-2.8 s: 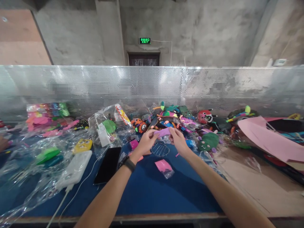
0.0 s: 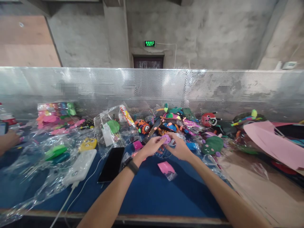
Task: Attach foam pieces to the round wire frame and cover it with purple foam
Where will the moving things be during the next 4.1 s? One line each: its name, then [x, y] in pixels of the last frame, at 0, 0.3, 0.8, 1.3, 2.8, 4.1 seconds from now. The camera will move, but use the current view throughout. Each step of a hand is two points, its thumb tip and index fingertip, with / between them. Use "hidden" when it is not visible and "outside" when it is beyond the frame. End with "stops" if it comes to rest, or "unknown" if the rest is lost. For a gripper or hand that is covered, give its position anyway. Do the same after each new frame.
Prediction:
right hand: [166, 144]/[164, 134] [166, 141]/[166, 137] [175, 136]/[173, 136] [169, 148]/[163, 136] [165, 148]/[162, 136] [175, 135]/[173, 133]

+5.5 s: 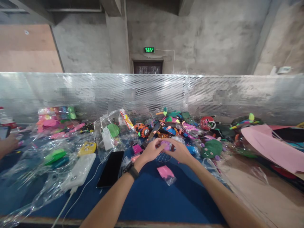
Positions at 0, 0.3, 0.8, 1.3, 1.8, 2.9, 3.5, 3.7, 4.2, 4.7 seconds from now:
purple foam clay: [166, 146] [166, 145] [165, 144] [171, 139] [167, 144] [165, 144] [169, 143] [171, 141] [167, 143] [169, 146]
right hand: [164, 151]/[163, 140] [164, 152]/[163, 141] [165, 146]/[166, 146] [181, 130]/[179, 133] [170, 150]/[164, 139] [165, 147]/[165, 142] [175, 139]/[175, 139] [178, 137]/[180, 138] [169, 146]/[165, 141] [168, 151]/[164, 137]

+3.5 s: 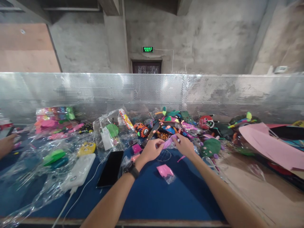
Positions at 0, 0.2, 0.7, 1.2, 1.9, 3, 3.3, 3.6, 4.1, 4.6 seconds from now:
purple foam clay: [169, 142] [170, 140] [167, 142] [168, 146] [164, 142] [160, 141] [165, 140] [163, 141] [163, 143] [165, 145]
left hand: [164, 144]/[167, 144] [163, 142]/[165, 143] [162, 140]/[164, 137] [166, 144]/[167, 142] [161, 140]/[162, 141] [166, 144]/[164, 138] [165, 142]/[165, 139] [163, 142]/[161, 139] [166, 145]/[161, 152] [164, 142]/[165, 144]
right hand: [174, 138]/[174, 138] [178, 136]/[179, 137] [169, 145]/[164, 140] [167, 150]/[163, 136] [167, 142]/[165, 141] [166, 149]/[161, 139] [167, 145]/[166, 138] [165, 150]/[164, 136] [163, 152]/[162, 139] [165, 147]/[163, 140]

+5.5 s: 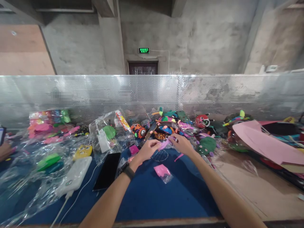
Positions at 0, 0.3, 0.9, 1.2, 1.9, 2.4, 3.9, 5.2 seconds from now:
left hand: [162, 143]/[162, 148] [160, 140]/[162, 140] [162, 141]/[162, 137] [162, 141]/[166, 143] [161, 146]/[163, 141] [162, 145]/[161, 143] [161, 142]/[162, 141] [160, 142]/[161, 138]
right hand: [171, 138]/[170, 139] [168, 139]/[168, 138] [165, 142]/[162, 139] [165, 143]/[162, 139] [162, 148]/[161, 138] [164, 142]/[163, 142] [165, 144]/[161, 136] [160, 147]/[161, 139]

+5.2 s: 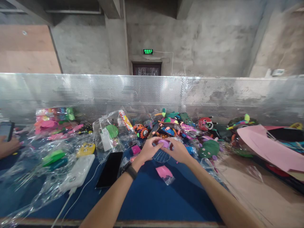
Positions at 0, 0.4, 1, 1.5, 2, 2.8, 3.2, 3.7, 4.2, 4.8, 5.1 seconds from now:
left hand: [163, 143]/[164, 139] [163, 143]/[163, 139] [163, 143]/[164, 143] [158, 139]/[157, 139] [163, 144]/[161, 139] [162, 142]/[162, 143] [154, 137]/[154, 137] [163, 144]/[160, 140] [162, 142]/[163, 143] [163, 145]/[162, 142] [163, 145]/[161, 140]
right hand: [163, 148]/[164, 140] [164, 146]/[163, 141] [164, 145]/[163, 141] [172, 140]/[171, 139] [165, 150]/[163, 137] [163, 145]/[162, 141] [167, 141]/[166, 143] [164, 151]/[162, 138] [163, 145]/[162, 142] [170, 142]/[168, 139] [164, 151]/[162, 140]

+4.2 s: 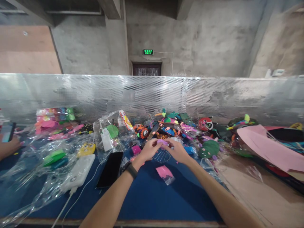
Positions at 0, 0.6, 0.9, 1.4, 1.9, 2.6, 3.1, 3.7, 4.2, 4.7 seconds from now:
left hand: [162, 142]/[163, 143] [163, 145]/[162, 142] [163, 145]/[162, 141] [165, 146]/[168, 144] [163, 143]/[163, 148] [163, 141]/[161, 140] [164, 142]/[165, 141] [157, 137]/[157, 138] [164, 143]/[162, 143] [162, 141]/[162, 146]
right hand: [164, 145]/[162, 142] [170, 142]/[168, 139] [164, 151]/[162, 140] [165, 148]/[163, 141] [164, 145]/[162, 144] [164, 149]/[163, 137] [162, 149]/[161, 141] [167, 141]/[169, 146] [162, 152]/[161, 141] [163, 145]/[164, 149]

